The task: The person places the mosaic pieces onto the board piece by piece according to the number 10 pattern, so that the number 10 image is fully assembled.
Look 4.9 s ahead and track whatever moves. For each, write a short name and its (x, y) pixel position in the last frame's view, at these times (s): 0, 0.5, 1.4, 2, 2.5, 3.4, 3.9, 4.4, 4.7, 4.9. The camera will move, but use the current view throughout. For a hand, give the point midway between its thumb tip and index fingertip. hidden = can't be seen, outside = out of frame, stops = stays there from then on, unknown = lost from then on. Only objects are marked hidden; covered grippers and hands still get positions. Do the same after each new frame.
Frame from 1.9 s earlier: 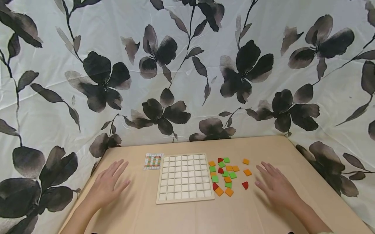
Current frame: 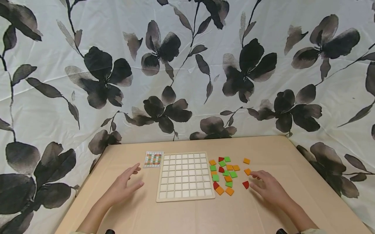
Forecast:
orange square mosaic tile: (248, 172) (248, 172) (248, 172) (248, 172) (248, 173) (247, 172) (246, 172) (244, 171) (238, 169) (236, 169)
left hand: (140, 174) (146, 176) (155, 180) (158, 181) (159, 183) stops
right hand: (249, 181) (247, 182) (244, 177) (247, 174) (247, 174) (246, 174) (246, 175) (244, 174) (238, 172) (235, 171)

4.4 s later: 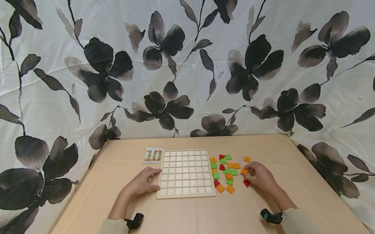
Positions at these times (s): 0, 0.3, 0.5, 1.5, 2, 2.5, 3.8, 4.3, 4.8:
orange square mosaic tile: (245, 171) (239, 169) (237, 169) (220, 166) (213, 165) (207, 164) (192, 162) (185, 161) (180, 160)
right hand: (245, 174) (239, 172) (236, 171) (218, 169) (212, 168) (206, 167) (190, 163) (184, 162) (178, 162)

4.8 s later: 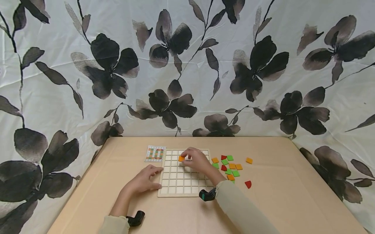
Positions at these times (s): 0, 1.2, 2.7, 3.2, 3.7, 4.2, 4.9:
orange square mosaic tile: (182, 159) (172, 158) (168, 157) stops
right hand: (180, 160) (171, 159) (167, 157) (169, 157) (176, 156) (183, 158) (199, 158)

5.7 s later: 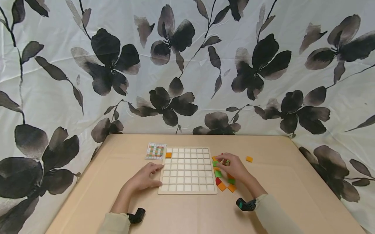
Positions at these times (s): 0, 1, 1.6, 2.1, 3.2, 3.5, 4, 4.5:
green square mosaic tile: (218, 174) (218, 175) (216, 170) (208, 167) (192, 162) (188, 161) (184, 158) (181, 157)
right hand: (215, 164) (218, 176) (215, 173) (208, 169) (190, 164) (188, 162) (183, 160) (181, 158)

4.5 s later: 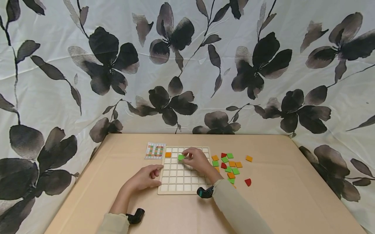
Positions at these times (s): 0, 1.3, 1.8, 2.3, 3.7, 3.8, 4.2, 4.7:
right hand: (180, 158) (175, 156) (174, 155) (176, 155) (198, 161) (200, 161) (209, 165) (214, 170)

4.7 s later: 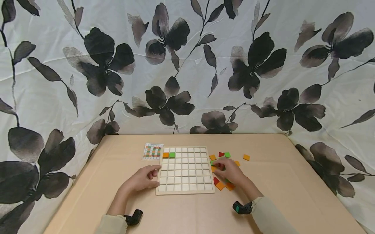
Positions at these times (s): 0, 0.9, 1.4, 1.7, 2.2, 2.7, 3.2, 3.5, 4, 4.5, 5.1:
orange square mosaic tile: (214, 169) (215, 170) (216, 169) (214, 167) (207, 165) (197, 165) (189, 163) (186, 163) (181, 162) (176, 162) (172, 162)
right hand: (212, 169) (213, 173) (215, 172) (212, 169) (204, 167) (195, 167) (186, 165) (182, 165) (178, 164) (174, 163) (172, 164)

